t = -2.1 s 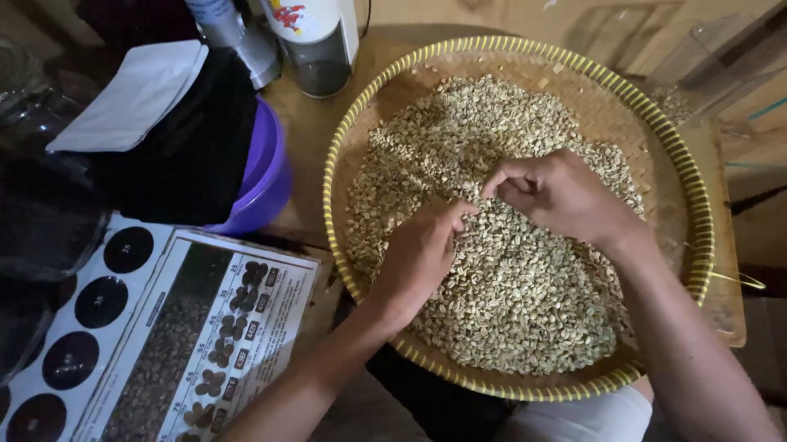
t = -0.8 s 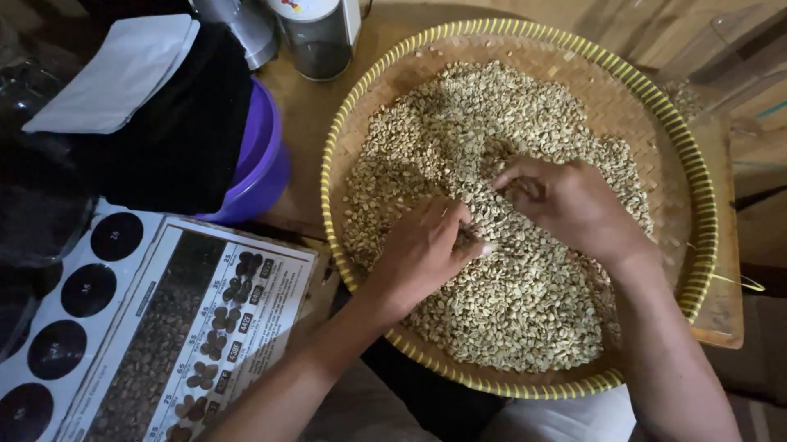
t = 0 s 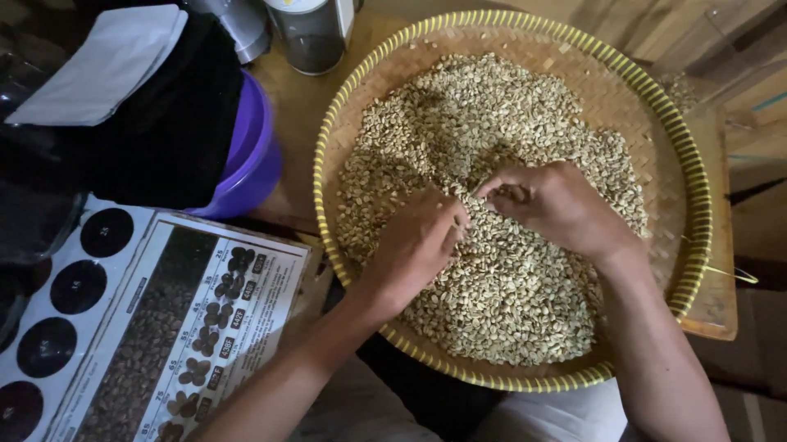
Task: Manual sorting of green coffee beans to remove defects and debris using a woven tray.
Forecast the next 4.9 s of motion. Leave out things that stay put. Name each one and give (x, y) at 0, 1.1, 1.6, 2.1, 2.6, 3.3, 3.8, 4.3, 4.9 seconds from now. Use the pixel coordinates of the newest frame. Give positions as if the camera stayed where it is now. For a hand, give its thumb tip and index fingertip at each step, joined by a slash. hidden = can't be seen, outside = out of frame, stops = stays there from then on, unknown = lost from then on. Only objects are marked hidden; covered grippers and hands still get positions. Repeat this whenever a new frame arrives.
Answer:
small handful of defective coffee beans: hidden hidden hidden hidden hidden (543, 167) (553, 160) (609, 147) (629, 147)
left hand: (448, 226)/(461, 220) (454, 230)/(470, 211) (471, 241)/(474, 232) (474, 243)/(480, 231) (477, 244)/(477, 233) (462, 212)/(468, 182) (490, 247)/(510, 222) (488, 250)/(507, 214) (496, 259)/(518, 238)
right hand: (496, 207)/(481, 191) (503, 190)/(494, 169) (536, 261)/(515, 248) (534, 256)/(519, 250) (530, 252)/(523, 255) (551, 161)/(526, 173) (577, 121)/(544, 109) (641, 104)/(629, 81) (658, 100)/(630, 59)

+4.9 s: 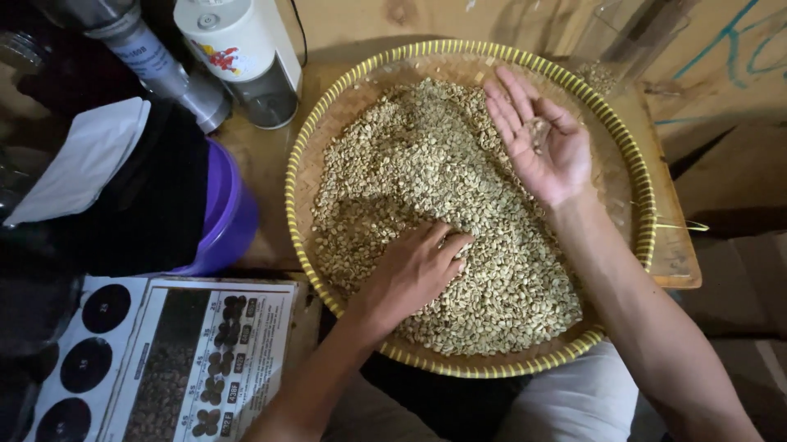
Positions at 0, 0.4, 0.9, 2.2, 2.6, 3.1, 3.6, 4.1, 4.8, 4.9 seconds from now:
pile of green coffee beans: (450, 215) (450, 215) (450, 215) (450, 215) (467, 220) (454, 220) stops
small handful of defective coffee beans: (540, 136) (586, 117) hidden (604, 74) stops
left hand: (452, 257)/(465, 234) (453, 257)/(466, 230) (462, 257)/(480, 236) (437, 237)/(476, 215) (393, 206)/(403, 179) (362, 194)/(371, 181) (347, 193)/(367, 184) (431, 170)/(426, 176) (454, 300)/(438, 187) (416, 252)/(431, 176)
right hand: (542, 95)/(511, 68) (619, 78)/(599, 48) outside outside (424, 130)/(420, 115) (426, 212)/(423, 228) (464, 220)/(470, 178) (429, 191)/(427, 155) (442, 288)/(435, 180) (482, 239)/(437, 162)

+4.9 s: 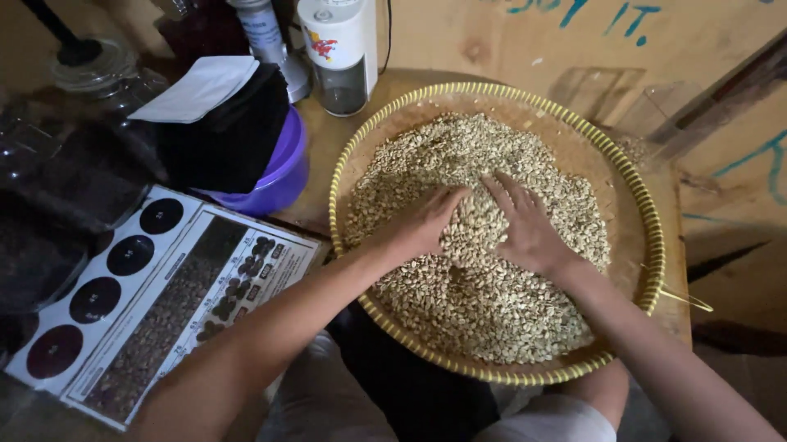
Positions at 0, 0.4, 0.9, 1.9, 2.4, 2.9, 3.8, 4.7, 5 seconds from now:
left hand: (441, 247)/(470, 185) (428, 201)/(456, 175) (441, 184)/(457, 165) (444, 170)/(436, 152) (442, 156)/(426, 183) (443, 172)/(443, 162) (437, 165)/(438, 168) (403, 198)/(408, 194) (413, 210)/(417, 200)
right hand: (501, 245)/(480, 172) (510, 223)/(480, 176) (504, 205)/(492, 182) (468, 161)/(478, 148) (483, 174)/(481, 161) (473, 191)/(473, 174) (487, 187)/(489, 187) (459, 189)/(457, 183) (440, 186)/(435, 177)

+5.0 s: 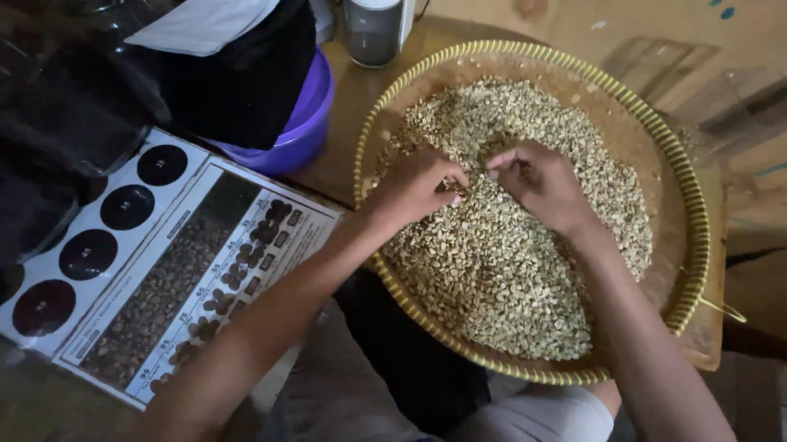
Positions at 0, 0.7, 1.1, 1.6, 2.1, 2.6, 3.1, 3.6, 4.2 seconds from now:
left hand: (455, 196)/(461, 184) (449, 191)/(460, 189) (450, 192)/(453, 195) (454, 183)/(453, 186) (460, 181)/(462, 181) (468, 186)/(472, 182) (457, 198)/(461, 201) (459, 194)/(461, 196) (457, 193)/(461, 193)
right hand: (492, 172)/(488, 161) (499, 175)/(500, 160) (505, 179)/(503, 163) (521, 183)/(522, 187) (508, 194)/(499, 176) (524, 165)/(526, 157) (544, 162)/(533, 156) (511, 186)/(513, 178) (497, 197)/(494, 186)

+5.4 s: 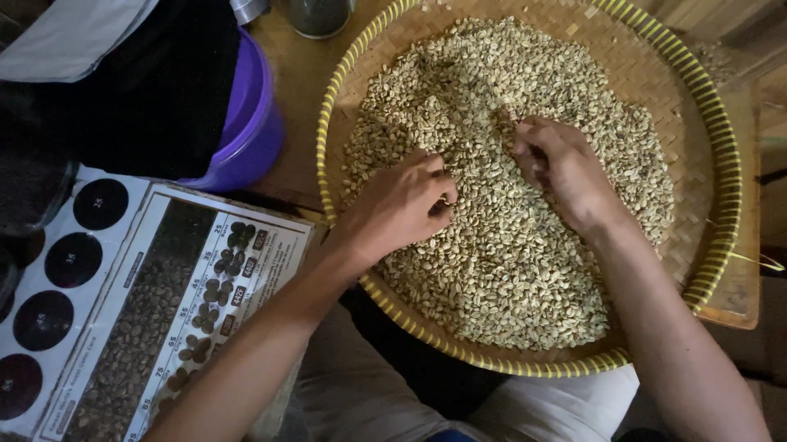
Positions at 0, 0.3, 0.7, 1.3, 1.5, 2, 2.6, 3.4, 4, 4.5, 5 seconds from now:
left hand: (445, 204)/(444, 198) (443, 202)/(443, 199) (452, 188)/(451, 180) (462, 181)/(455, 170) (453, 169)/(463, 156) (439, 181)/(445, 172) (443, 190)/(451, 182) (470, 231)/(477, 210) (452, 197)/(460, 179) (445, 192)/(454, 180) (435, 183)/(444, 181)
right hand: (521, 131)/(515, 152) (520, 128)/(511, 150) (502, 150)/(493, 161) (486, 177)/(489, 191) (531, 132)/(519, 151) (519, 154)/(488, 148) (514, 189)/(497, 173) (534, 138)/(522, 150) (513, 200)/(506, 182) (490, 195)/(476, 177) (493, 194)/(471, 178)

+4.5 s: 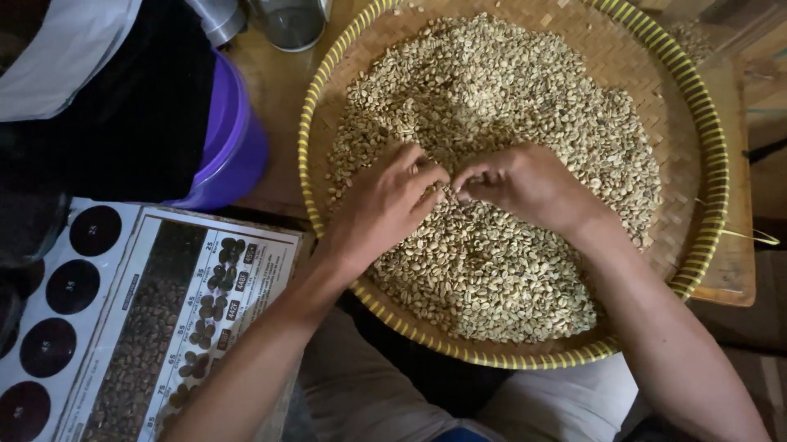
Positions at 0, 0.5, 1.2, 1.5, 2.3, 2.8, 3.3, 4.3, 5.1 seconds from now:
left hand: (428, 191)/(436, 178) (417, 183)/(426, 179) (438, 218)/(445, 203) (436, 216)/(443, 208) (447, 225)/(446, 207) (440, 204)/(451, 193) (448, 223)/(446, 212) (450, 228)/(444, 226) (447, 225)/(445, 214)
right hand: (471, 191)/(456, 174) (473, 190)/(450, 175) (474, 220)/(453, 200) (481, 217)/(463, 191) (491, 168)/(480, 152) (496, 177)/(479, 154) (485, 228)/(469, 192) (477, 220)/(461, 194) (490, 188)/(475, 169)

